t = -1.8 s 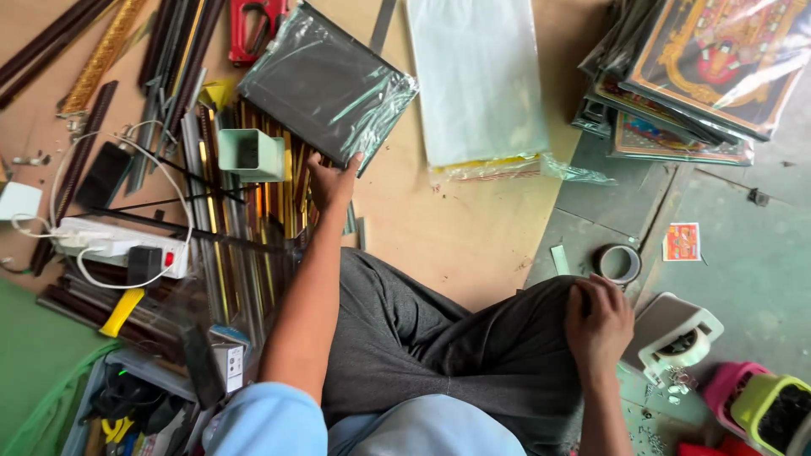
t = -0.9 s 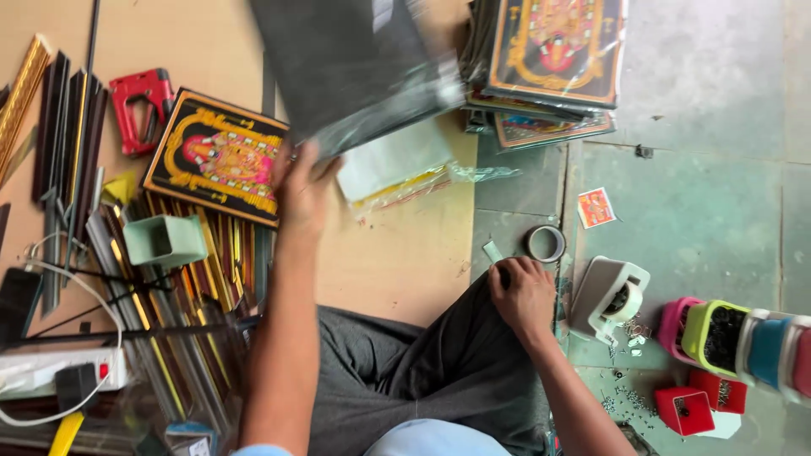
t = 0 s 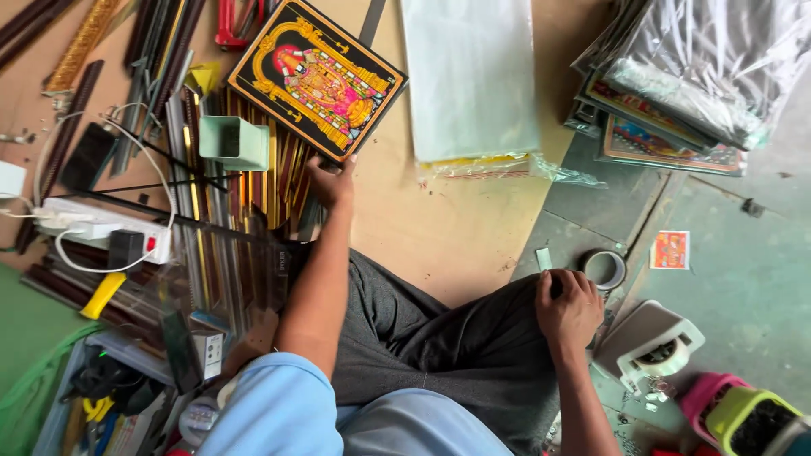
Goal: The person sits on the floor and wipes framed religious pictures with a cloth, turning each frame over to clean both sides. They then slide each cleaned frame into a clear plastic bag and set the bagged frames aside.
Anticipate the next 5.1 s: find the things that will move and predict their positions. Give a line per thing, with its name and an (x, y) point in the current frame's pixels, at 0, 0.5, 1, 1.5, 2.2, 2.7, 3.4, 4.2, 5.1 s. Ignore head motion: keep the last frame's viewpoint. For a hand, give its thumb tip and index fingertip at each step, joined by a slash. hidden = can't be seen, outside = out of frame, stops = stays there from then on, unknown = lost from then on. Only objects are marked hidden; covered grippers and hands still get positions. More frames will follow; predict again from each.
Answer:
framed deity picture with gold arch: (317, 79) (306, 92) (355, 109) (498, 347) outside outside outside outside (660, 453)
grey patterned cloth: hidden hidden hidden outside (531, 402) (568, 382) (629, 419) (750, 434) (629, 410)
left hand: (354, 156)/(322, 160) (319, 158)/(322, 166) (305, 135)/(297, 132) (366, 227)/(375, 228) (441, 267)/(471, 268) (447, 307)/(459, 293) (506, 366)/(511, 350) (501, 385)/(503, 361) (520, 339)/(481, 274)
right hand: (546, 271)/(551, 274) (550, 285)/(555, 287) (597, 453)/(616, 447) outside (442, 384)/(456, 326) (545, 344)/(568, 324) (604, 403)/(644, 375) (726, 442)/(752, 420) (637, 415)/(657, 412)

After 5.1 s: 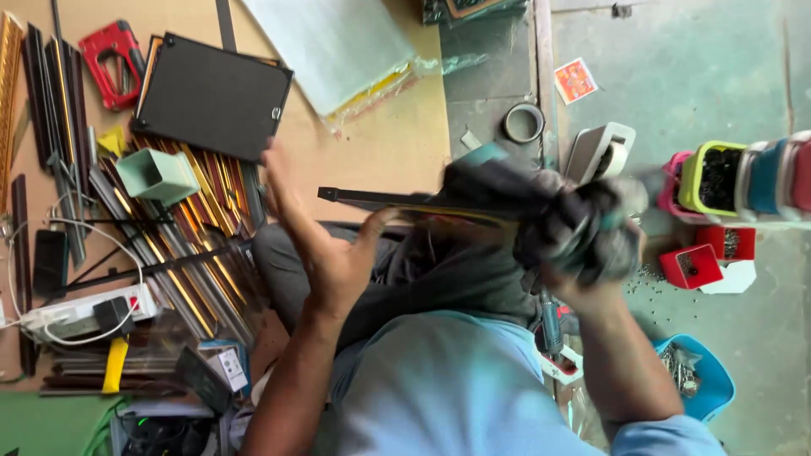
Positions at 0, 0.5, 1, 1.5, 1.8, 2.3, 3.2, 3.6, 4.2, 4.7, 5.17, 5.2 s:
framed deity picture with gold arch: (428, 206) (463, 274) (457, 258) (457, 297) (452, 261) (484, 236) (489, 222) (489, 219) (487, 224) (490, 226) stops
grey patterned cloth: (558, 222) (583, 258) (537, 297) (523, 239) (586, 324) (594, 303) stops
left hand: (389, 201)/(328, 163) (415, 289)/(416, 271) (463, 353)/(456, 292) (451, 318)/(456, 314) (473, 278)/(425, 236) (460, 147)/(455, 140) (350, 99)/(348, 84) (349, 91)/(352, 95) (372, 109)/(361, 107) (363, 103)/(353, 108) (356, 103)/(352, 104) (356, 106)/(352, 106)
right hand: (541, 217)/(556, 206) (578, 283)/(589, 252) (487, 366)/(457, 263) (529, 260)/(522, 224) (608, 330)/(606, 302) (460, 253)/(470, 203) (464, 240)/(474, 195) (463, 238)/(472, 194) (462, 238)/(471, 195) (464, 239)/(473, 195) (402, 147)/(398, 123) (395, 138)/(392, 114)

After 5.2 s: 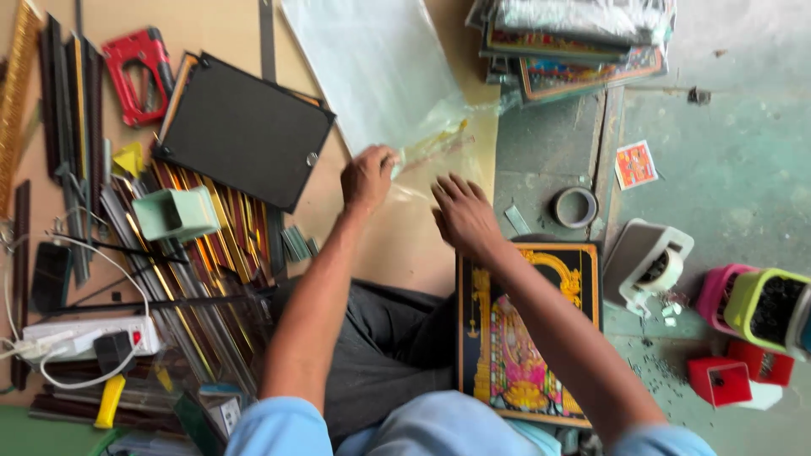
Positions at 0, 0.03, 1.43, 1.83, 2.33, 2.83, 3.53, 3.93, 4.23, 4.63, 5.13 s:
framed deity picture with gold arch: (527, 332) (527, 332) (527, 332) (527, 332) (527, 332) (527, 332) (527, 332) (527, 332) (527, 332) (521, 310) (518, 307)
clear plastic bag: (393, 108) (393, 109) (484, 217) (477, 258) (487, 268) (529, 241) (588, 142) (546, 165) (546, 144) (536, 168) (533, 170)
left hand: (394, 157)/(390, 156) (394, 159)/(390, 158) (485, 208)/(488, 217) (500, 252)/(484, 257) (490, 295)/(428, 246) (497, 220)/(492, 201) (508, 226)/(514, 186) (464, 184)/(459, 173) (479, 174)/(457, 179) (471, 178)/(453, 190) (455, 182)/(447, 188)
right hand: (436, 212)/(436, 185) (430, 199)/(430, 172) (544, 226)/(545, 215) (495, 288)/(503, 258) (524, 301)/(520, 282) (520, 303)/(522, 281) (566, 232)/(568, 213) (582, 241)/(591, 221) (611, 188)/(620, 192) (597, 194)/(600, 201) (589, 222)/(593, 219)

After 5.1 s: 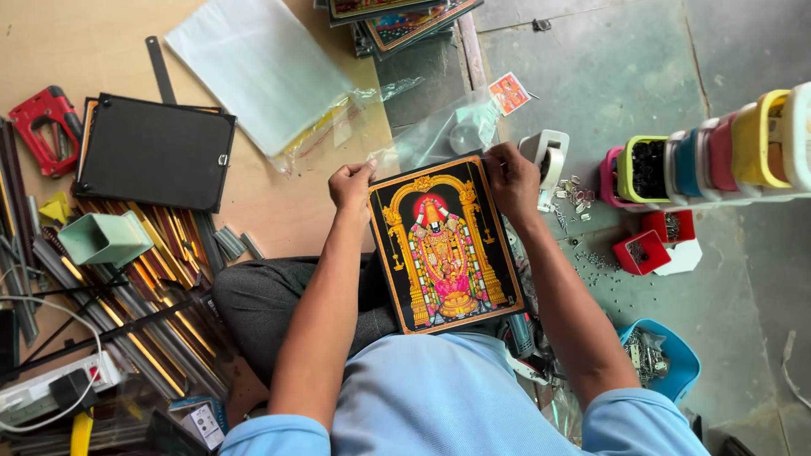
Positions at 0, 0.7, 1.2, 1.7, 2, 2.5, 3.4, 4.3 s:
framed deity picture with gold arch: (445, 243) (424, 247) (418, 242) (418, 240) (416, 238) (429, 240) (446, 241) (448, 233)
clear plastic bag: (433, 129) (429, 140) (438, 141) (447, 148) (447, 149) (461, 145) (484, 143) (463, 149)
left hand: (374, 162)/(369, 169) (382, 184)/(371, 182) (379, 184)/(369, 158) (398, 176)/(396, 172) (386, 167)/(387, 161) (444, 165)/(441, 138) (482, 148)/(479, 142) (397, 173)/(393, 163)
right hand: (490, 157)/(493, 154) (495, 160)/(497, 160) (499, 159)/(501, 161) (498, 162)/(500, 165) (499, 163)/(501, 165) (496, 160)/(498, 164) (494, 167)/(498, 168) (506, 169)/(508, 171)

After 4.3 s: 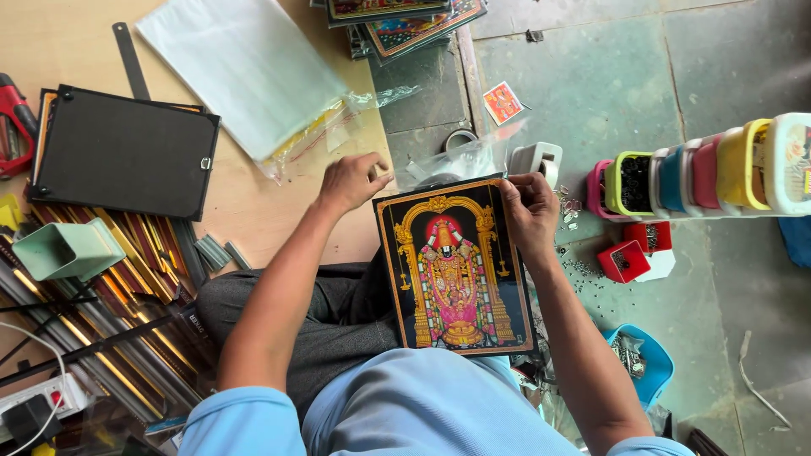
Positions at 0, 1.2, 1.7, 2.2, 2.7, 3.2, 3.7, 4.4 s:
framed deity picture with gold arch: (455, 267) (450, 260) (451, 260) (451, 257) (440, 246) (444, 254) (450, 227) (403, 166)
clear plastic bag: (459, 158) (441, 154) (434, 143) (439, 149) (430, 136) (438, 166) (449, 200) (395, 155)
left hand: (389, 180)/(384, 169) (364, 197)/(360, 198) (383, 228)/(377, 230) (386, 195)/(378, 189) (364, 192)/(367, 195) (387, 280)/(386, 284) (406, 287)/(411, 274) (400, 255)/(402, 247)
right hand: (504, 182)/(506, 184) (508, 176)/(508, 173) (506, 183)/(500, 190) (525, 168)/(514, 177) (507, 202)/(498, 212) (521, 260)/(515, 267) (523, 288)/(517, 303) (453, 239)/(449, 226)

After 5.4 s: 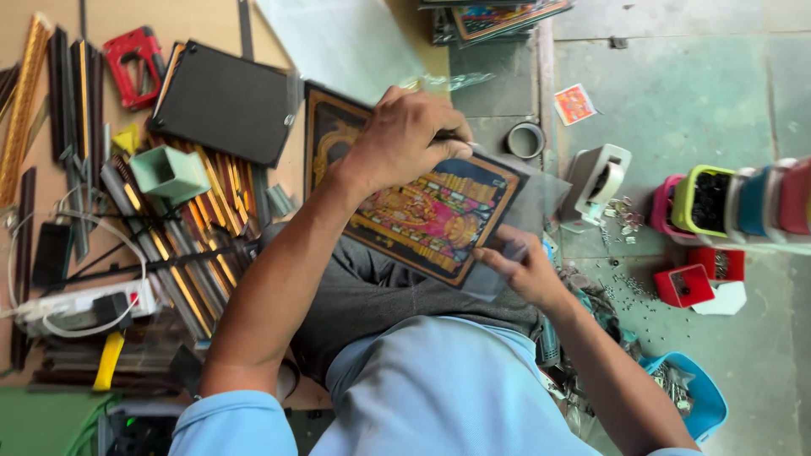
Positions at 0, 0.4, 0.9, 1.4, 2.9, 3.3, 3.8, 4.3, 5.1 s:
framed deity picture with gold arch: (412, 190) (400, 192) (403, 153) (400, 133) (386, 160) (380, 177) (382, 216) (380, 223) (372, 214)
clear plastic bag: (428, 193) (413, 194) (423, 155) (415, 114) (383, 149) (375, 166) (383, 219) (381, 226) (368, 210)
left hand: (466, 154)/(462, 143) (440, 134)/(432, 133) (411, 104)/(400, 107) (321, 110)/(322, 118) (304, 154)/(305, 155) (308, 171)/(310, 169) (313, 254)/(325, 262) (308, 256)/(321, 264) (283, 221)/(273, 216)
right hand: (477, 257)/(468, 241) (478, 246)/(469, 230) (535, 194)/(527, 180) (481, 122)/(466, 111) (455, 129)/(447, 127) (449, 137)/(440, 136) (452, 206)/(458, 222) (460, 198)/(460, 205) (430, 220)/(431, 197)

